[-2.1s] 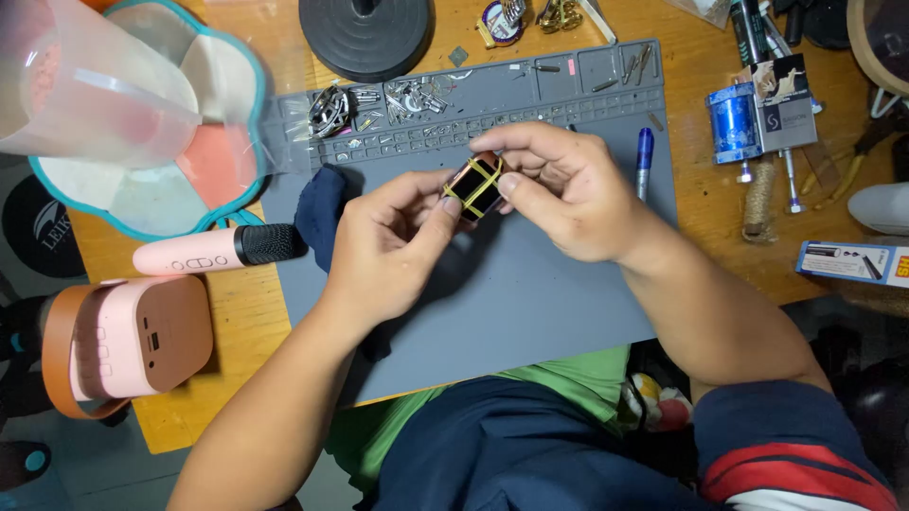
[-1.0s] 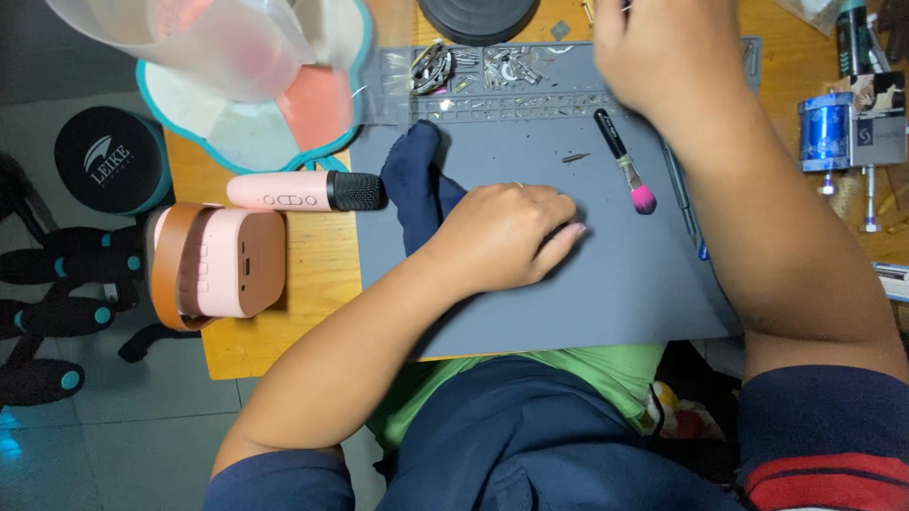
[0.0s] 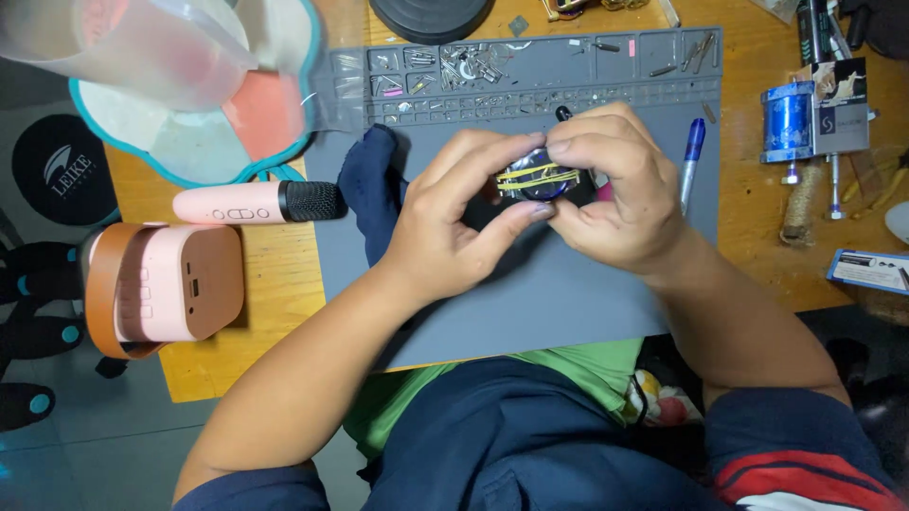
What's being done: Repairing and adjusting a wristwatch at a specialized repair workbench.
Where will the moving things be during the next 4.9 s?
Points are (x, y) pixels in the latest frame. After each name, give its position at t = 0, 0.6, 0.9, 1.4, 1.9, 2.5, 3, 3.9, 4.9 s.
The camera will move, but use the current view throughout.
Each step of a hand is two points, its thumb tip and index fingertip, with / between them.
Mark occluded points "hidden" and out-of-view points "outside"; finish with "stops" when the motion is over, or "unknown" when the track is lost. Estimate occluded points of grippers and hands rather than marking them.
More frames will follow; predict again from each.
round black-dial watch with metal bracelet: (537, 179) (520, 168) (516, 179) (519, 173) (519, 191) (527, 198) (527, 206) (527, 210) (521, 216)
left hand: (543, 210)/(538, 139) (521, 194)/(532, 126) (522, 198)/(525, 126) (526, 201)/(506, 119) (523, 218)/(522, 149) (528, 227)/(543, 153) (528, 224)/(546, 161) (533, 217)/(545, 165) (526, 224)/(543, 175)
right hand: (539, 186)/(564, 148) (539, 191)/(556, 136) (550, 196)/(549, 150) (546, 181)/(552, 156) (547, 194)/(554, 179) (546, 201)/(564, 193) (542, 200)/(556, 192) (535, 195)/(552, 186) (526, 197)/(548, 185)

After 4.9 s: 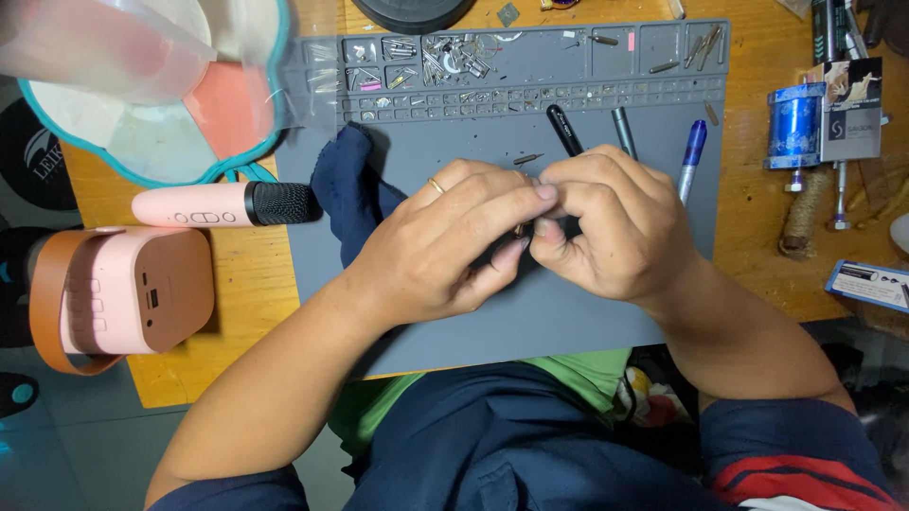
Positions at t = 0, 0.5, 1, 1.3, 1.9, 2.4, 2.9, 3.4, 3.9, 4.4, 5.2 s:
round black-dial watch with metal bracelet: (521, 229) (510, 206) (513, 198) (517, 205) (522, 216) (533, 214) (528, 203) (535, 183) (525, 178) (529, 181) (534, 186)
left hand: (526, 238)/(546, 190) (515, 236)/(526, 159) (516, 234)/(504, 146) (523, 238)/(519, 159) (526, 242)/(530, 178) (528, 239)/(536, 160) (512, 240)/(512, 129) (524, 206)/(557, 139) (518, 205)/(541, 129) (516, 209)/(536, 131) (524, 211)/(555, 145)
right hand: (527, 207)/(551, 195) (572, 196)/(585, 189) (545, 210)/(593, 170) (548, 218)/(603, 174) (544, 218)/(589, 196) (557, 230)/(584, 168) (558, 199)/(581, 154) (537, 202)/(549, 163) (547, 173)/(539, 165) (558, 174)/(545, 175) (565, 172)/(552, 161)

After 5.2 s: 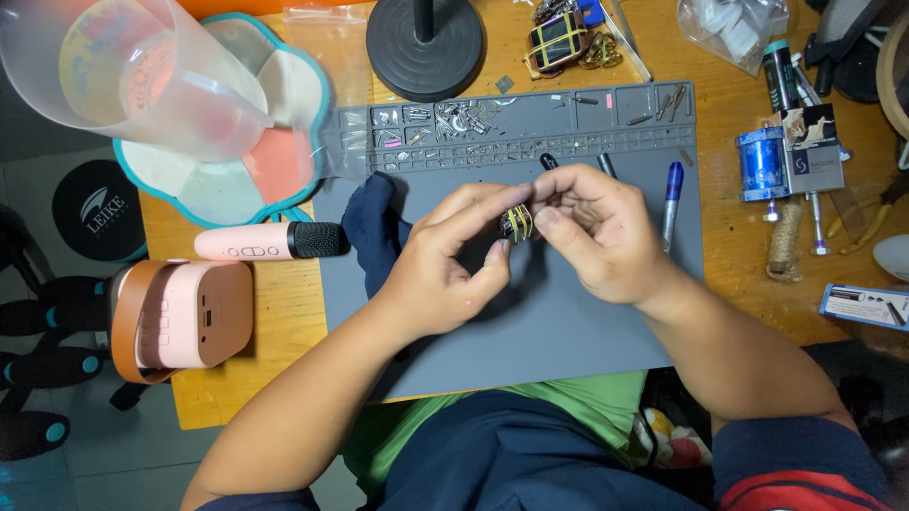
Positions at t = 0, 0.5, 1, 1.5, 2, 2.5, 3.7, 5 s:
round black-dial watch with metal bracelet: (518, 223) (517, 228) (520, 238) (520, 242) (513, 232) (517, 240) (500, 218) (491, 234)
yellow rubber band: hidden hidden hidden hidden hidden (530, 212) (520, 205) (590, 109)
left hand: (511, 241)/(531, 188) (506, 243)/(534, 197) (506, 252)/(538, 213) (506, 252)/(539, 217) (500, 264)/(542, 221) (501, 264)/(530, 216) (481, 214)/(498, 171) (476, 226)/(512, 193)
right hand: (545, 212)/(533, 204) (535, 224)/(535, 224) (538, 229)/(535, 239) (537, 239)/(535, 236) (542, 250)/(538, 237) (551, 228)/(547, 225) (535, 218)/(524, 225) (579, 149)/(573, 149)

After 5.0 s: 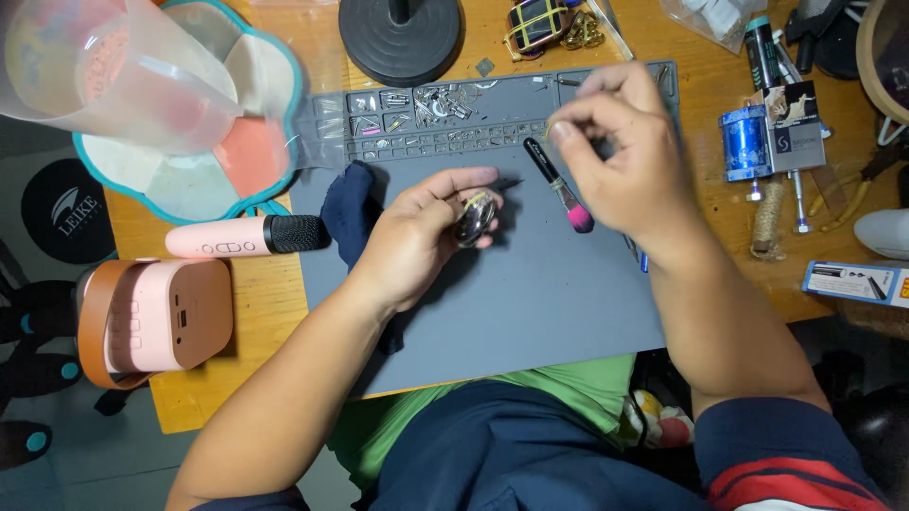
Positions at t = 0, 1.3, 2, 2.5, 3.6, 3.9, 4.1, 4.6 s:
round black-dial watch with metal bracelet: (476, 217) (477, 182) (479, 210) (484, 211) (488, 185) (483, 187) (486, 197) (492, 208)
yellow rubber band: (571, 84) (505, 98) stops
left hand: (460, 210)/(496, 175) (488, 211)/(475, 157) (504, 236)/(487, 166) (498, 229)/(488, 163) (485, 217)/(486, 177) (483, 226)/(471, 176) (487, 232)/(466, 190) (503, 237)/(471, 199)
right hand: (562, 127)/(556, 127) (500, 193)/(500, 157) (505, 209)/(490, 188) (515, 203)/(497, 209) (523, 207)/(516, 162) (512, 223)/(525, 189) (511, 223)/(519, 207) (513, 224)/(520, 209)

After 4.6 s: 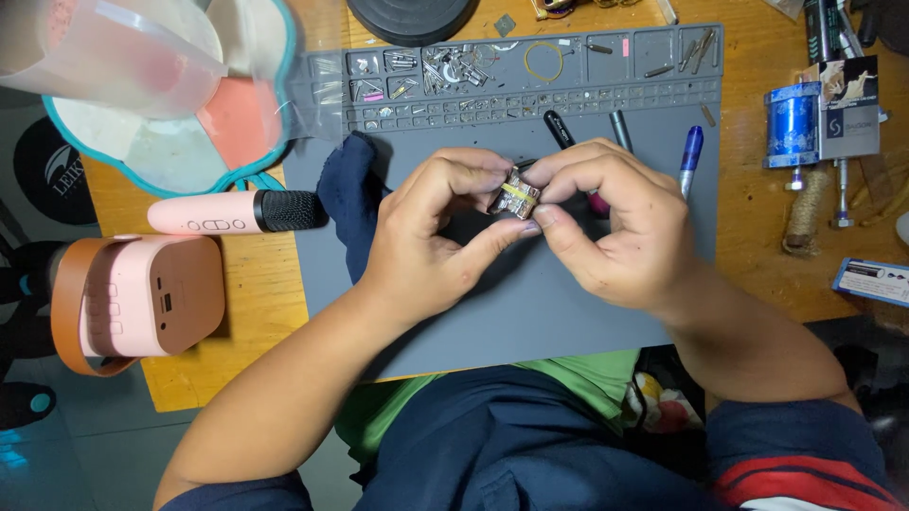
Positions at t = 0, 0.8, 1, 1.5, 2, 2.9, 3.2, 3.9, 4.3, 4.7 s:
round black-dial watch with metal bracelet: (517, 196) (521, 203) (519, 202) (516, 199) (518, 219) (527, 194) (519, 192) (531, 209) (526, 204) (518, 199)
left hand: (528, 229)/(494, 185) (527, 237)/(502, 197) (526, 237)/(499, 197) (513, 224)/(492, 187) (511, 239)/(510, 194) (512, 225)/(501, 149) (508, 223)/(515, 159) (530, 243)/(514, 185) (525, 233)/(510, 184) (510, 240)/(503, 186)
right hand: (540, 214)/(551, 199) (547, 223)/(554, 213) (547, 221)/(554, 211) (540, 218)/(545, 203) (529, 233)/(539, 177) (537, 241)/(546, 175) (529, 235)/(539, 176) (560, 226)/(549, 200) (544, 212)/(542, 197) (551, 212)/(536, 186)

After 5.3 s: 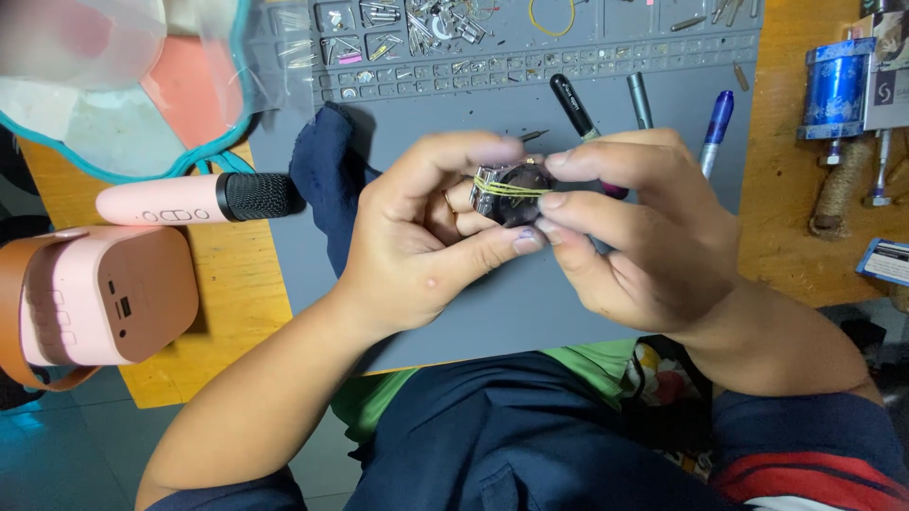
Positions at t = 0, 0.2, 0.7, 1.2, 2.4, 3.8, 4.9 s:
round black-dial watch with metal bracelet: (511, 193) (510, 195) (505, 195) (499, 174) (497, 164) (504, 175) (437, 111)
left hand: (523, 252)/(508, 152) (534, 241)/(514, 160) (533, 233)/(508, 161) (529, 218)/(510, 129) (523, 206)/(508, 126) (521, 225)/(484, 149) (443, 135)/(419, 65)
right hand: (541, 213)/(552, 206) (539, 208)/(552, 206) (538, 204)/(543, 198) (535, 206)/(536, 188) (542, 199)/(539, 175) (539, 201)/(612, 128) (660, 162)/(655, 137)

